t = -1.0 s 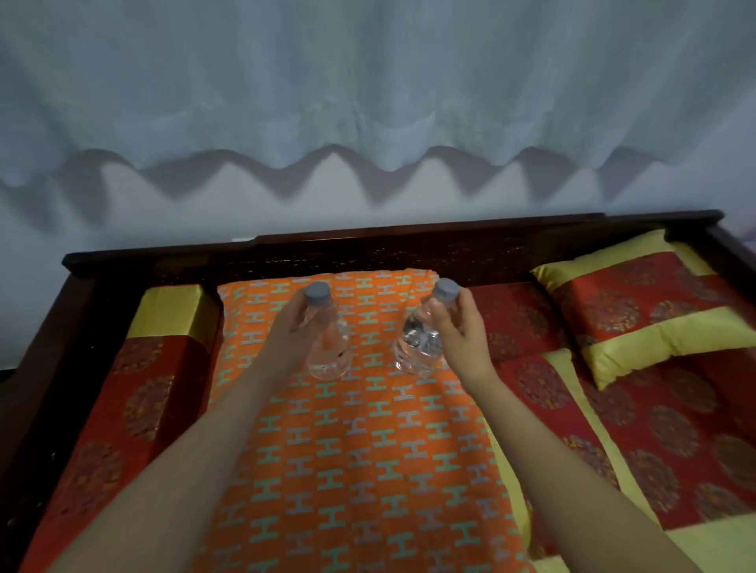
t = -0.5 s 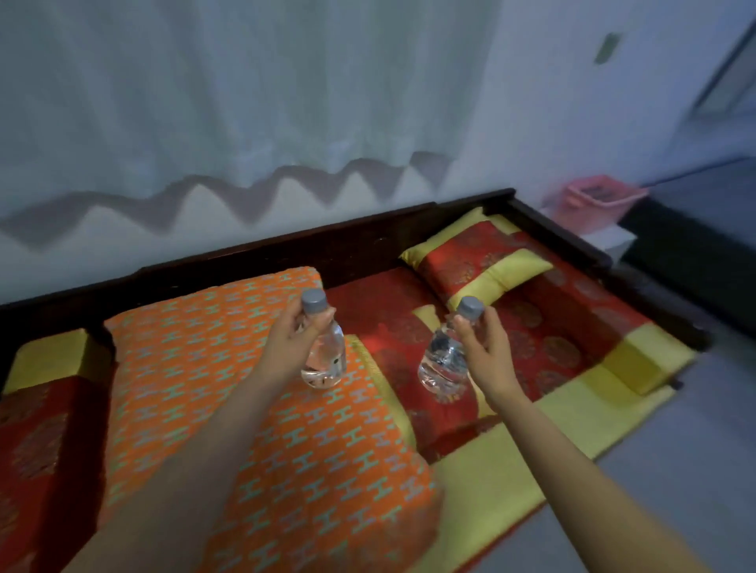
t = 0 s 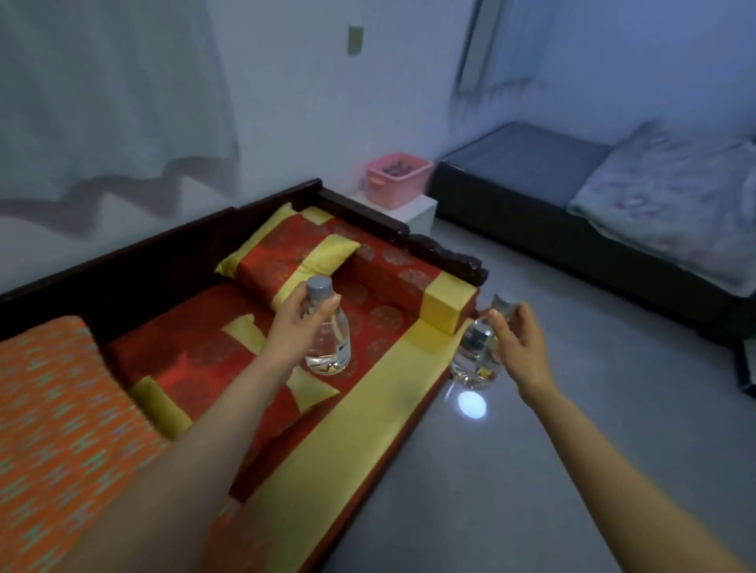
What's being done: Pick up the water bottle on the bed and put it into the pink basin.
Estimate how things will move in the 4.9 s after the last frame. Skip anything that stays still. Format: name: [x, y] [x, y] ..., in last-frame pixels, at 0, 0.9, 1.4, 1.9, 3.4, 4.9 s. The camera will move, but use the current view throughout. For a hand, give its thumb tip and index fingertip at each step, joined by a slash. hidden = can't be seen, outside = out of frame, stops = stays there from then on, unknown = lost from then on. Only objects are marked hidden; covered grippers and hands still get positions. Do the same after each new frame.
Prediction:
clear water bottle with gray cap: [326, 331] [553, 216] [556, 177] [516, 152] [399, 143] [397, 185]
clear water bottle with gray cap: [482, 346] [655, 236] [635, 186] [568, 153] [412, 140] [403, 180]
left hand: [338, 298]/[336, 291] [565, 200]/[560, 199] [565, 164]/[560, 164] [519, 141]/[515, 142] [400, 138]/[395, 140] [396, 184]/[394, 183]
right hand: [491, 313]/[493, 317] [661, 219]/[661, 214] [638, 174]/[636, 173] [567, 144]/[565, 142] [409, 136]/[407, 135] [404, 180]/[400, 180]

